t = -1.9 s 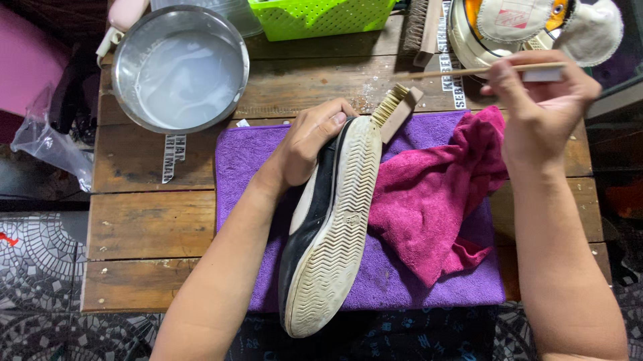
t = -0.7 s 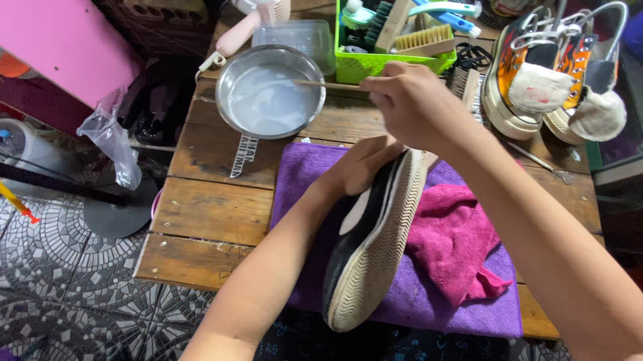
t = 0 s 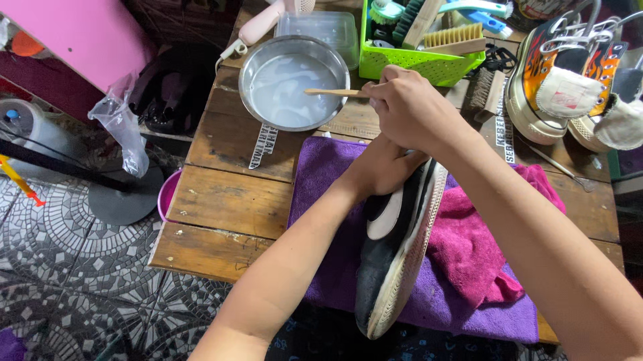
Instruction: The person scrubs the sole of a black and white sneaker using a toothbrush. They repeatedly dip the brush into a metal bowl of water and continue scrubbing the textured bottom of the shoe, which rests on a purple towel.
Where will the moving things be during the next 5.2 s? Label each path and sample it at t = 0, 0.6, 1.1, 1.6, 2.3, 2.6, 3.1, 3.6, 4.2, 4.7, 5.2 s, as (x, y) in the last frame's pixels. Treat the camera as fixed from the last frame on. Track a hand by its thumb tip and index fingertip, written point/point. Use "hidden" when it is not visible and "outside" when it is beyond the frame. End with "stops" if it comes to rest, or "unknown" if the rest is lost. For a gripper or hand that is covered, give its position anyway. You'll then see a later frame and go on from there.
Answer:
black and white sneaker: (400, 246) (397, 242) (399, 241) (396, 234) (385, 213) stops
wooden toothbrush: (362, 93) (383, 98) (553, 152) (509, 256) (440, 211) (432, 226) (435, 213) (433, 209) (436, 207) (422, 233) (442, 193)
left hand: (428, 149)/(433, 139) (427, 150)/(416, 164) (432, 148)/(415, 162) (421, 144)/(406, 159) (405, 123)/(392, 138) stops
right hand: (378, 95)/(363, 95) (397, 106)/(396, 116) (562, 176)/(552, 199) (523, 266)/(514, 266) (442, 210)/(462, 208) (427, 230)/(451, 220) (430, 209)/(454, 211) (426, 209)/(448, 208) (428, 213)/(450, 208) (417, 242)/(435, 228) (433, 196)/(464, 199)

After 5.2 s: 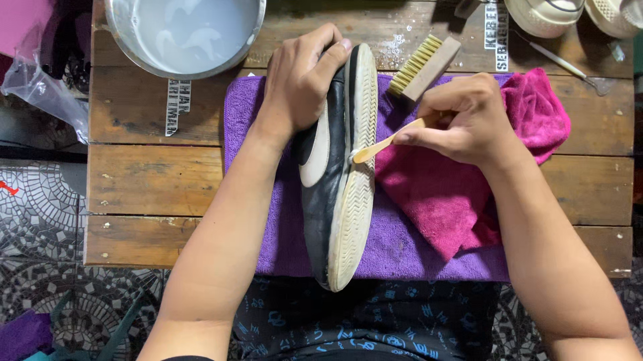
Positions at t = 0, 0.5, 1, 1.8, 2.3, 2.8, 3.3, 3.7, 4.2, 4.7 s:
wooden toothbrush: (404, 134) (385, 182) (403, 131) (393, 157) (392, 147) (395, 143) (386, 175) (394, 143) (390, 159) (391, 153)
right hand: (391, 140)/(432, 137) (374, 195)/(410, 176) (394, 134)/(430, 133) (380, 167)/(418, 163) (376, 158)/(410, 152) (383, 146)/(424, 147) (373, 185)/(405, 170) (383, 144)/(414, 147) (375, 173)/(410, 163) (378, 162)/(410, 156)

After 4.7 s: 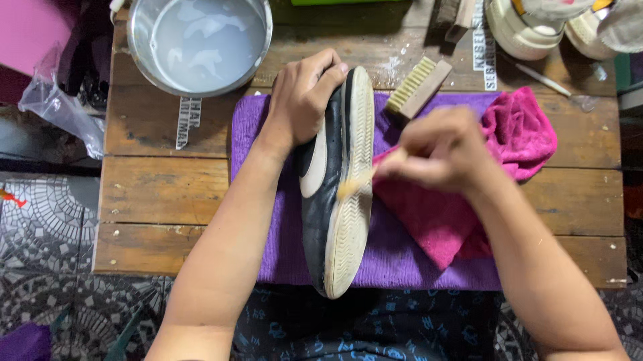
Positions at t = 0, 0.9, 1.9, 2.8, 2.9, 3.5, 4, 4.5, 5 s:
wooden toothbrush: (387, 164) (381, 195) (395, 147) (394, 145) (390, 175) (387, 181) (390, 164) (402, 135) (382, 183)
right hand: (374, 172)/(405, 168) (372, 207)/(410, 189) (387, 141)/(420, 149) (377, 153)/(433, 154) (373, 182)/(420, 174) (378, 191)/(404, 179) (377, 173)/(416, 168) (392, 138)/(431, 141) (374, 197)/(402, 182)

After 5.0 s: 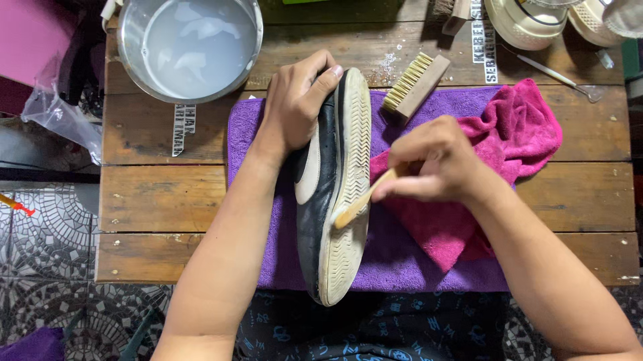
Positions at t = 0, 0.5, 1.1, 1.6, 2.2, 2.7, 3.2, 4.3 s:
wooden toothbrush: (380, 187) (395, 149) (398, 132) (384, 179) (393, 167) (395, 158) (401, 131) (408, 128)
left hand: (339, 67)/(328, 89) (340, 67)/(329, 90) (340, 67)/(329, 91) (340, 69)/(329, 89) (351, 71)/(336, 88) (349, 70)/(335, 89) (349, 70)/(334, 89) (356, 70)/(339, 89)
right hand: (372, 201)/(400, 185) (382, 152)/(423, 157) (386, 135)/(422, 140) (376, 189)/(406, 176) (379, 174)/(415, 166) (379, 161)/(417, 155) (390, 125)/(422, 138) (394, 127)/(436, 136)

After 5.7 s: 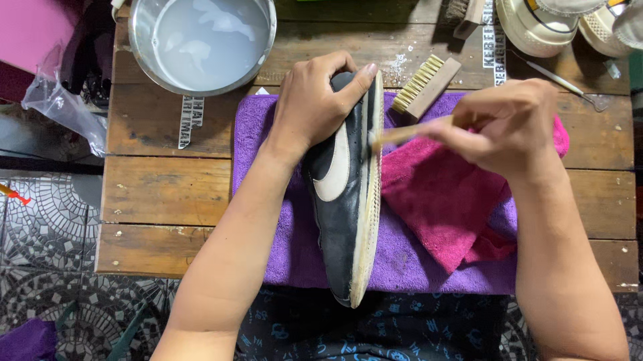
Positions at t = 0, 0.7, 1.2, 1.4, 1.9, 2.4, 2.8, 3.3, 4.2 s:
wooden toothbrush: (430, 127) (407, 164) (403, 164) (415, 130) (404, 162) (390, 197) (378, 230) (394, 205) (399, 215)
left hand: (373, 69)/(353, 87) (361, 71)/(347, 90) (358, 71)/(345, 90) (362, 71)/(355, 86) (358, 70)/(352, 87) (358, 72)/(346, 91) (357, 72)/(345, 89) (357, 74)/(344, 89) (354, 70)/(342, 88)
right hand: (417, 127)/(454, 135) (394, 172)/(422, 170) (390, 173)/(424, 171) (410, 126)/(450, 142) (394, 161)/(425, 165) (383, 205)/(405, 199) (370, 242)/(402, 220) (385, 219)/(418, 191) (389, 235)/(415, 206)

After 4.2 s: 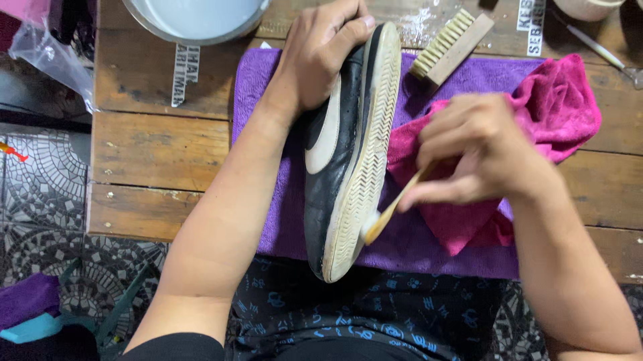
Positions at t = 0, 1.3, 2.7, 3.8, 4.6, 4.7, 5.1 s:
black and white sneaker: (350, 152) (364, 157) (356, 155) (350, 129) stops
wooden toothbrush: (408, 191) outside outside (445, 182) (402, 164) (386, 197) (398, 168)
left hand: (371, 20)/(354, 43) (367, 20)/(374, 6) (387, 42)/(353, 56) (361, 2)/(362, 22) (368, 2)/outside (369, 4)/outside (373, 8)/(381, 3)
right hand: (396, 211)/(426, 181) outside outside (449, 179)/(459, 173) (387, 190)/(430, 142) (371, 224)/(418, 170) (382, 190)/(432, 153)

